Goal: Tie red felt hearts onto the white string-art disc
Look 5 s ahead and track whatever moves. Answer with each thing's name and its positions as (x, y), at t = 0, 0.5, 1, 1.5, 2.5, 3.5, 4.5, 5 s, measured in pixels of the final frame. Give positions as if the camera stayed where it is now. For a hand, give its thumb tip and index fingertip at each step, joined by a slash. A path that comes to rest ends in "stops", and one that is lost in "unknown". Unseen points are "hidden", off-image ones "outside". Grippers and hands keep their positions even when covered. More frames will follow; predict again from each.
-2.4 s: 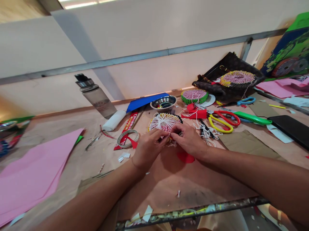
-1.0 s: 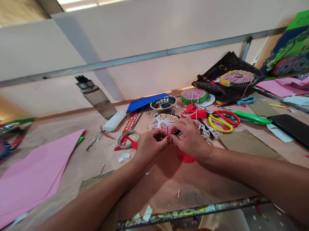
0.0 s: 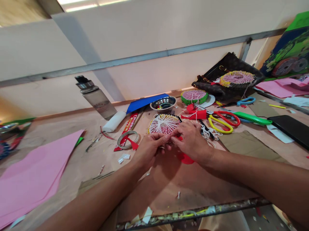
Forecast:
red felt heart: (179, 140) hidden hidden hidden (177, 152) (178, 153) (172, 151) (174, 155)
left hand: (173, 137)/(172, 141) (174, 136)/(173, 139) (173, 135)/(172, 137) (171, 133)/(171, 136) (175, 146)/(169, 139) (175, 147)/(170, 143) (171, 140)/(169, 143) (173, 143)/(173, 149)
right hand: (171, 138)/(173, 139) (175, 137)/(175, 139) (173, 137)/(174, 137) (173, 139)/(172, 136) (172, 144)/(170, 141) (176, 145)/(174, 145) (175, 145)/(169, 144) (175, 138)/(174, 139)

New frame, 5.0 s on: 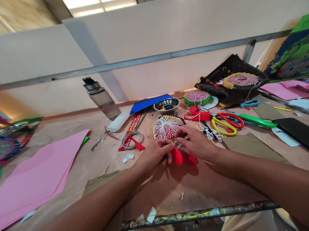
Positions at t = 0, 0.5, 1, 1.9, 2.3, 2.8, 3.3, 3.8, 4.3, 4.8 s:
red felt heart: (177, 156) (179, 152) (179, 151) (179, 149) (176, 148) (177, 150) (179, 152) (182, 155) (184, 149) (185, 143)
left hand: (177, 144)/(176, 150) (177, 142)/(175, 145) (176, 142)/(173, 143) (175, 142)/(174, 142) (173, 143)/(175, 142) (174, 144)/(178, 144) (172, 144)/(176, 145) (175, 141)/(172, 144) (177, 140)/(175, 144) (179, 142)/(178, 144)
right hand: (179, 139)/(177, 140) (179, 139)/(175, 143) (179, 143)/(177, 144) (179, 142)/(177, 143) (177, 140)/(176, 140) (175, 141)/(177, 140) (176, 141)/(177, 138) (176, 144)/(176, 145) (178, 141)/(178, 142) (181, 141)/(180, 142)

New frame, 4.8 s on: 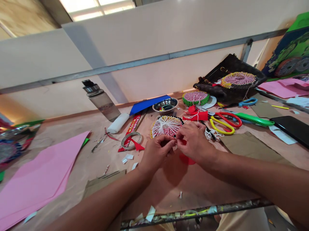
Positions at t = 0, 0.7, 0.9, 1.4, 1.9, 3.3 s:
red felt heart: (183, 142) (184, 141) (182, 138) (177, 135) (181, 148) (174, 134)
left hand: (177, 141)/(176, 144) (175, 139)/(173, 141) (174, 139)/(174, 138) (176, 142)/(177, 142) (159, 133)/(155, 129) (158, 127)/(153, 126)
right hand: (179, 140)/(179, 141) (179, 143)/(179, 144) (180, 140)/(180, 141) (182, 137)/(181, 138) (175, 136)/(177, 134) (178, 127)/(177, 119)

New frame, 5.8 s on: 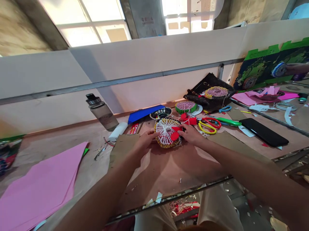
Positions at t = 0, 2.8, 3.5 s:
white string-art disc with yellow and black rim: (168, 132) hidden (186, 104)
red felt heart: (175, 136) hidden (192, 101)
right hand: (178, 132)/(179, 128) (208, 117)/(206, 115) (227, 156)/(224, 146)

